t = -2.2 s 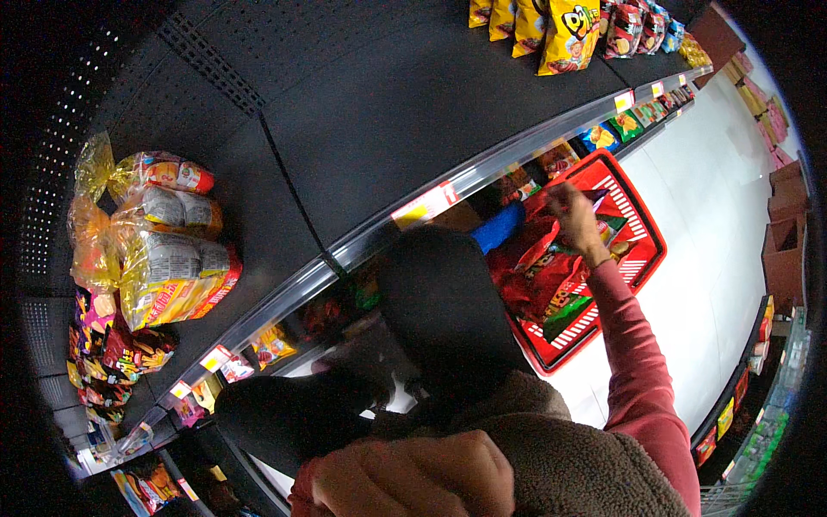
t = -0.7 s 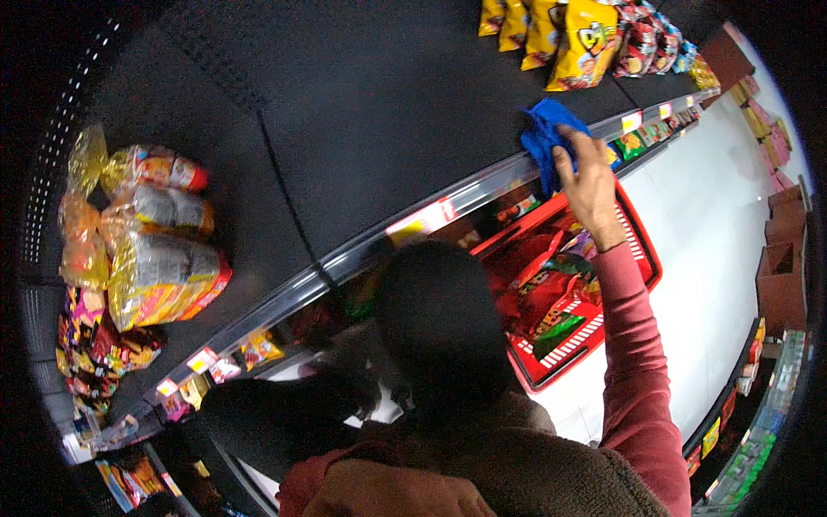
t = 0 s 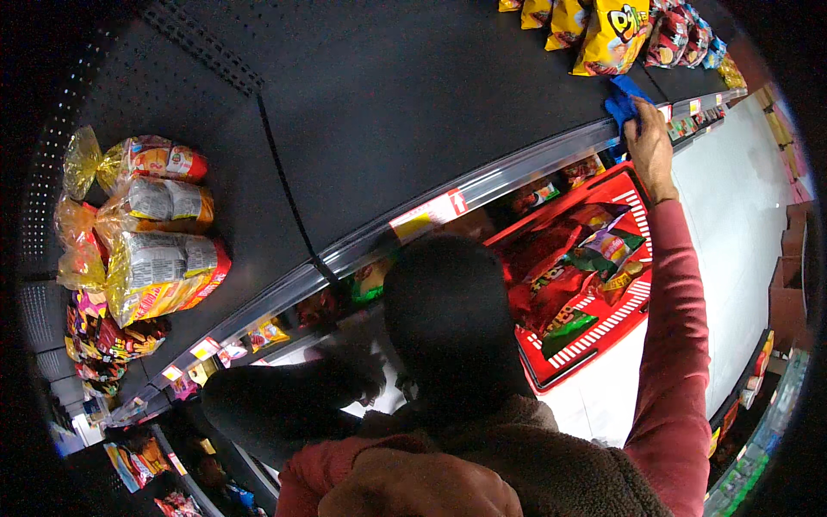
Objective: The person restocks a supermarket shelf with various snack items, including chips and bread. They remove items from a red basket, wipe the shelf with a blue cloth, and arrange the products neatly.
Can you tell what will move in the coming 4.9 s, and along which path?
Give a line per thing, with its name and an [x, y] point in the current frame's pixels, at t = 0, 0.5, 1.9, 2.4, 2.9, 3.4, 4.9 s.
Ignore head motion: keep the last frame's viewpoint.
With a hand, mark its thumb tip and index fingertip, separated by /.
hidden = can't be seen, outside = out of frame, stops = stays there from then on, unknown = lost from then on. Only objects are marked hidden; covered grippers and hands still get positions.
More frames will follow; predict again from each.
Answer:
blue cloth: [625, 103] [644, 91] [185, 383] [181, 374] [183, 317] [209, 169] [382, 5]
left hand: outside outside outside [328, 513]/[345, 505] [345, 485]/[355, 476] [344, 415]/[357, 412] [374, 357]/[378, 361]
right hand: [632, 118]/[635, 98] [655, 106]/[659, 90] [336, 240]/[332, 218] [273, 293]/[262, 286] [291, 245]/[276, 214] [243, 167]/[246, 132] [434, 33]/[437, 12]

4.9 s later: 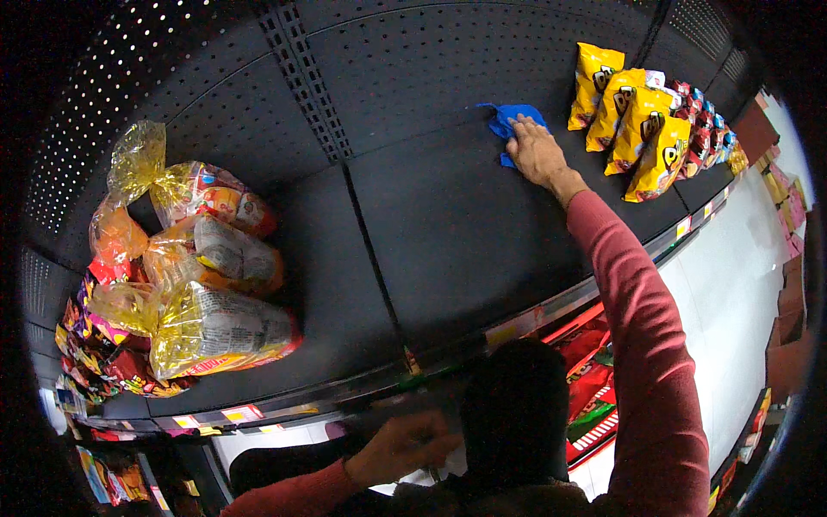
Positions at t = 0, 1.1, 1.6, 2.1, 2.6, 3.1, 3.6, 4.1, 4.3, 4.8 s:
blue cloth: [514, 128] [429, 263] [543, 171] outside [521, 106] [481, 30] [448, 22] [381, 138] [317, 64] [294, 164]
left hand: [452, 445]/[450, 448] [469, 466]/[464, 462] [459, 452]/[462, 449] [449, 441]/[453, 439] [442, 452]/[449, 436] [451, 451]/[453, 446] [459, 456]/[459, 452] [459, 458]/[455, 456] [461, 464]/[458, 459] [461, 469]/[459, 460]
right hand: [508, 141]/[510, 119] [441, 298]/[416, 269] [544, 166]/[553, 156] outside [520, 89]/[530, 93] [485, 13]/[497, 22] [434, 18]/[454, 14] [382, 146]/[370, 137] [328, 65]/[313, 50] [296, 175]/[287, 171]

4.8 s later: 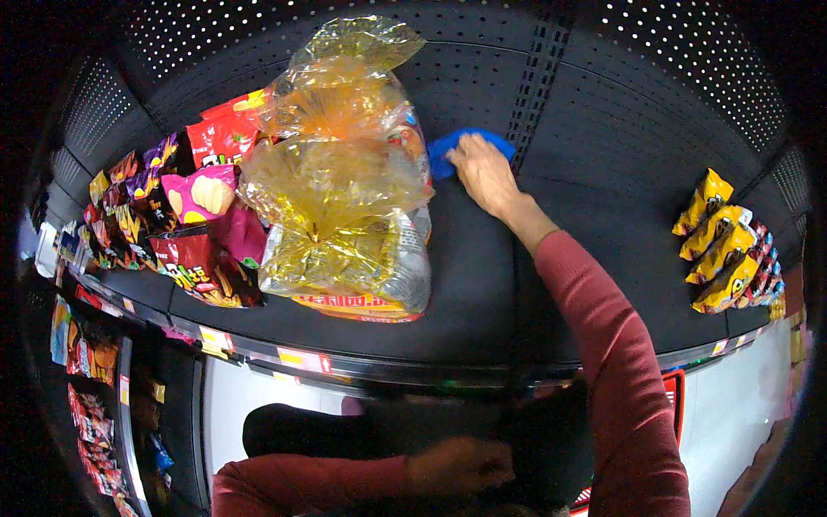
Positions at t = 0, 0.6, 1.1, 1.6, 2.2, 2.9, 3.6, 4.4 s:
blue cloth: [463, 150] [532, 171] [474, 174] [464, 318] [543, 401] [514, 497] outside outside
left hand: [507, 480]/[502, 472] [503, 490]/[500, 480] [501, 490]/[498, 480] [499, 488]/[493, 480] [503, 423]/[503, 406] [496, 435]/[489, 425] [457, 464]/[467, 449] [460, 496]/[479, 458]
right hand: [460, 161]/[453, 152] [526, 186]/[524, 171] [463, 188]/[457, 172] [478, 320]/[462, 299] [556, 321]/[538, 307] [534, 407]/[500, 398] [503, 467]/[538, 421] [591, 459]/[583, 451]

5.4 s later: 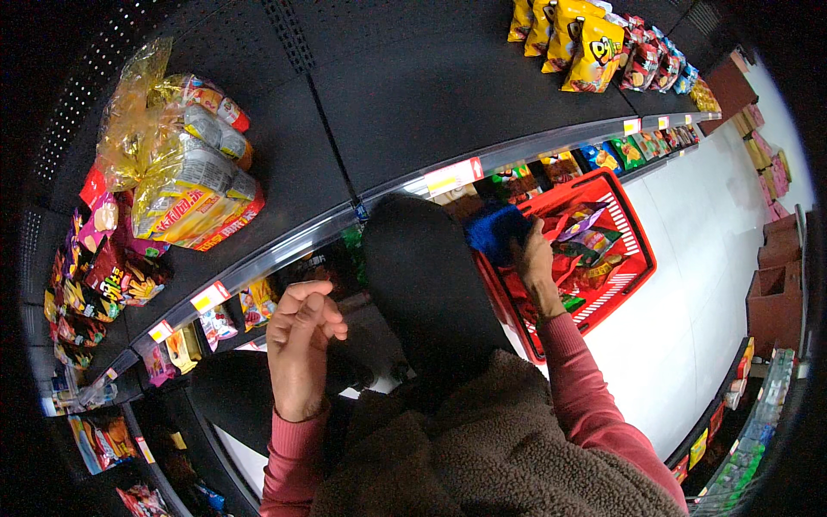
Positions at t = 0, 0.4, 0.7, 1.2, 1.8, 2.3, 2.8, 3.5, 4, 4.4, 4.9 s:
red potato snack bag: hidden [530, 263] [530, 263] [538, 248] [610, 212] [456, 60] [317, 71] [327, 47] [323, 28] [311, 32] [306, 32]
left hand: [312, 297]/[328, 288] [320, 303]/[335, 295] [321, 305]/[336, 297] [317, 310]/[333, 301] [355, 275]/[364, 292] [406, 167]/[366, 101] [350, 130]/[304, 92] [345, 103]/[315, 88] [323, 81]/[293, 71] [315, 80]/[285, 73] [313, 93]/[296, 88]
right hand: [513, 240]/[534, 223] [534, 241]/[550, 233] [541, 237]/[550, 254] [548, 229]/[557, 239] [656, 206]/[659, 208] [551, 7]/[555, 10] [354, 8]/[356, 9] [354, 83]/[364, 54] [339, 59]/[352, 32] [331, 61]/[344, 32] [389, 50]/[394, 31]

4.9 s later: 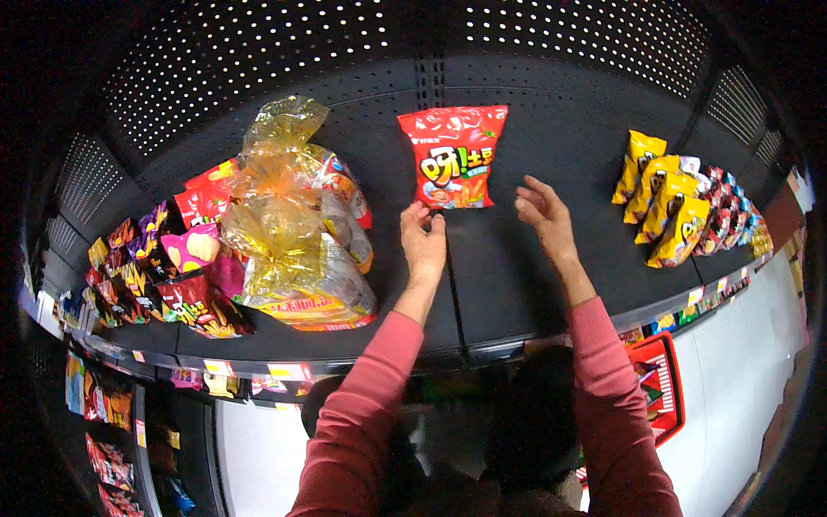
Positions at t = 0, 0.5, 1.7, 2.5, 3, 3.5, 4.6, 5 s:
red potato snack bag: hidden [597, 418] [617, 426] [554, 227] [460, 185] [465, 191] [458, 193] [458, 193]
left hand: [439, 216]/[423, 203] [471, 243]/[467, 254] [487, 291]/[469, 300] [461, 253]/[449, 243] [443, 238]/[420, 218] [446, 240]/[424, 222] [440, 249]/[428, 233] [483, 280]/[477, 291]
right hand: [519, 202]/[525, 180] [629, 395]/[630, 386] [636, 420]/[632, 429] [621, 174]/[623, 174] [503, 131]/[503, 130] [522, 161]/[532, 144] [552, 235]/[552, 214] [607, 409]/[615, 402]

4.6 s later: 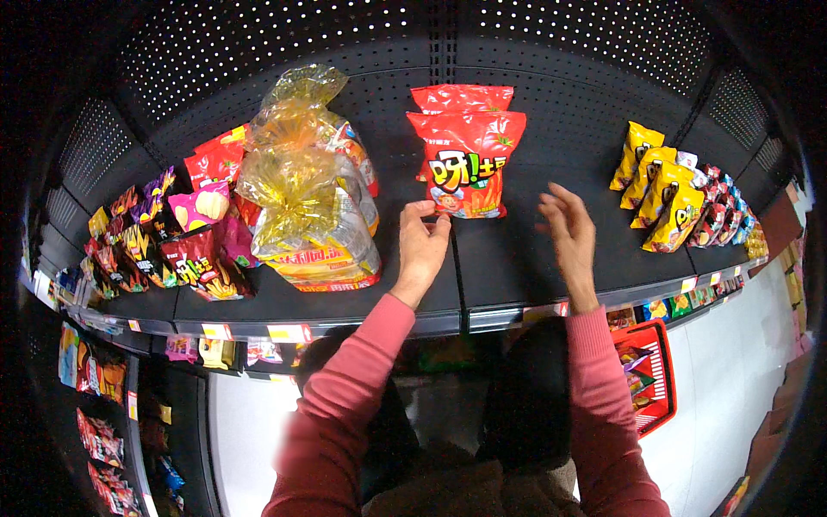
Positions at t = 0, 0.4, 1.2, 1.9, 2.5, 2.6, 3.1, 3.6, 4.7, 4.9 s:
green potato snack bag: [585, 437] [585, 437] hidden hidden [662, 358] [667, 311] [541, 233] [480, 206] stops
left hand: [444, 219]/[432, 204] [484, 250]/[478, 261] [491, 260]/[487, 265] [494, 260]/[487, 266] [489, 257]/[486, 263] [487, 254]/[484, 260] [463, 248]/[461, 248] [451, 249]/[441, 228] [456, 243]/[438, 228] [458, 241]/[441, 231]
right hand: [551, 209]/[552, 190] [601, 391]/[608, 384] [583, 427]/[593, 421] [589, 410]/[595, 410] [701, 368]/[704, 340] [718, 322]/[726, 288] [604, 202]/[601, 198] [525, 172]/[524, 172] [490, 239]/[504, 213] [493, 238]/[507, 215]

